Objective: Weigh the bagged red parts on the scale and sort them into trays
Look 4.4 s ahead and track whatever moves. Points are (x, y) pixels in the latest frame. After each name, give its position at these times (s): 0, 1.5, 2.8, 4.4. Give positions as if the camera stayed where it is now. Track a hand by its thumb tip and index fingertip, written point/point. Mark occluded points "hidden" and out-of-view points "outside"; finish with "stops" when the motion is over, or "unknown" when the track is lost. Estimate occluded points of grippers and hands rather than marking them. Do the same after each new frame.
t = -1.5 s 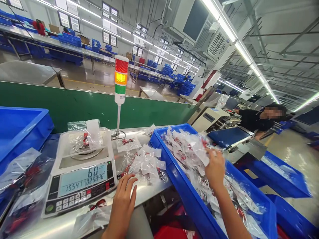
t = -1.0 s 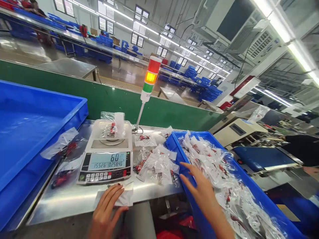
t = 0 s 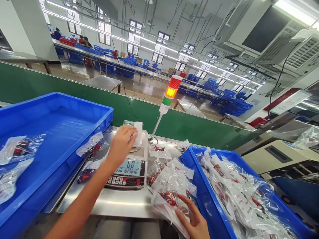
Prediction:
clear bag of red parts with white label: (134, 133) (131, 176) (136, 197) (146, 198)
clear bag of red parts with white label: (170, 204) (132, 140) (132, 140) (80, 114)
left hand: (136, 136)/(138, 134) (122, 166)/(121, 167) (128, 182)/(130, 185) (73, 99)/(72, 98)
right hand: (178, 209)/(177, 198) (140, 189)/(136, 175) (141, 213)/(142, 192) (157, 206)/(160, 181)

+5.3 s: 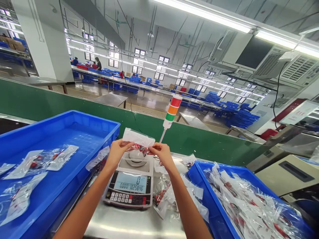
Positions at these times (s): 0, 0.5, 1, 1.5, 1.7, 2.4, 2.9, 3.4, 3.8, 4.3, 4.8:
clear bag of red parts with white label: (138, 143) (137, 142) (138, 148) (138, 148) (138, 148) (138, 148) (145, 138) (167, 189) (164, 193) (159, 200) (159, 200)
clear bag of red parts with white label: hidden hidden hidden (168, 197) (168, 197) (179, 194) (189, 189) (196, 158) (147, 152) (73, 149) (73, 149)
left hand: (136, 142)/(132, 143) (133, 139)/(131, 140) (125, 143)/(122, 138) (120, 145)/(117, 141) (123, 142)/(121, 138) (135, 134)/(135, 133) (142, 135)/(142, 137) (165, 196)/(170, 181) (161, 207)/(168, 190) (142, 229)/(150, 216) (141, 226)/(150, 216)
right hand: (148, 147)/(149, 149) (149, 145)/(149, 148) (157, 148)/(156, 146) (168, 179)/(167, 175) (167, 186)/(166, 178) (180, 183)/(179, 188) (198, 178)/(196, 180) (202, 152)/(201, 153) (163, 146)/(161, 145) (168, 182)/(166, 167) (170, 174)/(169, 167)

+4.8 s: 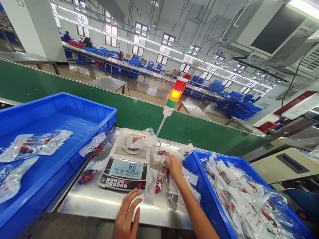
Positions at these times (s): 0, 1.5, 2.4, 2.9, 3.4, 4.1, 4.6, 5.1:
clear bag of red parts with white label: (161, 155) (134, 141) (134, 141) (132, 137) (116, 123) (90, 149) (94, 152) (96, 153)
clear bag of red parts with white label: hidden hidden (181, 170) (177, 153) (160, 140) (134, 138) stops
left hand: (135, 210)/(144, 202) (78, 115)/(79, 112) (125, 150)/(127, 149) (146, 133)/(147, 134) (108, 110)/(110, 112) (77, 135)/(75, 137) (80, 139)/(79, 141) (83, 141)/(83, 142)
right hand: (166, 161)/(165, 155) (164, 143)/(161, 144) (184, 160)/(186, 161) (188, 149)/(187, 147) (171, 136)/(170, 136) (144, 141)/(147, 147) (148, 142)/(149, 147) (146, 143)/(149, 150)

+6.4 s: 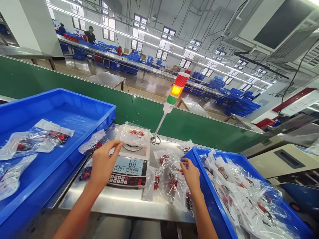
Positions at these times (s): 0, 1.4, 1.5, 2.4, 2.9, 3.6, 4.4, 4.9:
clear bag of red parts with white label: (179, 171) (191, 159) (174, 143) (136, 134) (136, 134) (130, 115) (65, 130) hidden
clear bag of red parts with white label: (190, 199) (190, 199) (190, 199) (187, 180) (192, 175) (160, 139) (135, 138) (135, 138)
clear bag of red parts with white label: hidden hidden hidden hidden hidden hidden (174, 183) (234, 186)
right hand: (180, 162)/(180, 160) (204, 163)/(199, 164) (188, 144)/(182, 146) (189, 185)/(189, 175) (194, 176)/(195, 171) (167, 140)/(167, 138) (180, 182)/(175, 181) (238, 186)/(238, 182)

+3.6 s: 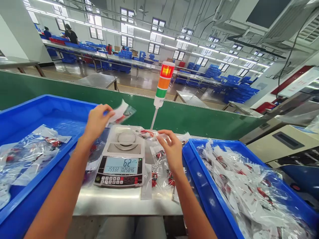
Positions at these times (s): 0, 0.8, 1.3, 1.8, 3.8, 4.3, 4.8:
clear bag of red parts with white label: (120, 114) (48, 138) hidden hidden hidden hidden hidden
clear bag of red parts with white label: (150, 135) (126, 138) (126, 138) (126, 138) (126, 138) (130, 136) (128, 139)
clear bag of red parts with white label: hidden (171, 178) (232, 174) (245, 171) hidden hidden hidden
left hand: (114, 110)/(113, 113) (146, 206)/(149, 200) (151, 205)/(152, 206) (138, 182)/(142, 179) (128, 144)/(131, 142) (132, 146)/(137, 141) (141, 147)/(145, 140)
right hand: (157, 136)/(157, 134) (175, 176)/(172, 176) (235, 174)/(236, 170) (264, 180)/(258, 175) (253, 195)/(244, 187) unknown

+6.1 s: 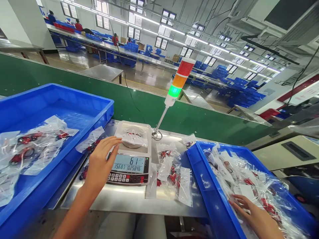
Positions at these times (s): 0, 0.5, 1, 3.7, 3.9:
clear bag of red parts with white label: (132, 137) (132, 137) (138, 135) hidden hidden
clear bag of red parts with white label: (244, 197) (248, 202) (222, 154) hidden hidden
left hand: (119, 145)/(123, 143) (132, 144)/(136, 142) (136, 129)/(138, 129) (39, 119)/(52, 126) (87, 126)/(92, 122)
right hand: (232, 201)/(230, 200) (241, 212)/(243, 219) (244, 153)/(245, 155) (214, 149)/(208, 146) (236, 189)/(232, 185)

